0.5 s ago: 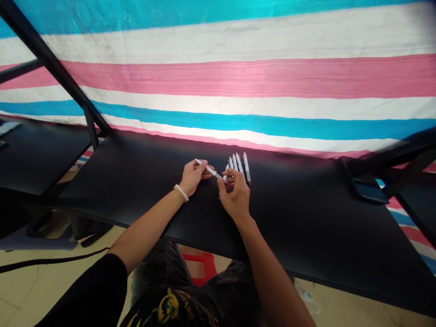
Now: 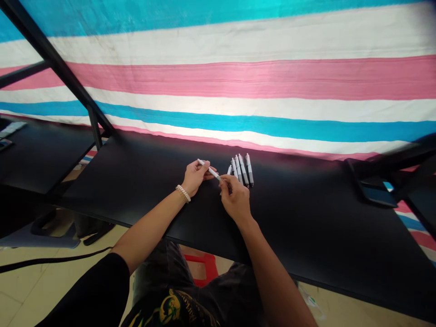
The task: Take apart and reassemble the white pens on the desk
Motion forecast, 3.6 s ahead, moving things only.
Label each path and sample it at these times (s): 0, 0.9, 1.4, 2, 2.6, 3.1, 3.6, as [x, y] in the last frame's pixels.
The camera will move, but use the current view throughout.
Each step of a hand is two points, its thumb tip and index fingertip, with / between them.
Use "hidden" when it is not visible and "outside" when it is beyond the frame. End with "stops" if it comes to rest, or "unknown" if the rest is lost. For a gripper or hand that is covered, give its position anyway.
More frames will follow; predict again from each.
white retractable pen: [211, 170] [210, 170] [210, 171] [198, 179] [199, 180] [202, 175] [218, 178]
left hand: [211, 160]/[210, 164] [210, 159]/[209, 161] [208, 157]/[207, 160] [193, 153]/[193, 167] [190, 154]/[192, 167] [197, 152]/[206, 159] [210, 161]/[210, 153]
right hand: [222, 181]/[220, 177] [222, 181]/[218, 179] [221, 180]/[217, 179] [225, 180]/[221, 180] [224, 180]/[220, 183] [229, 178]/[228, 179] [243, 177]/[249, 170]

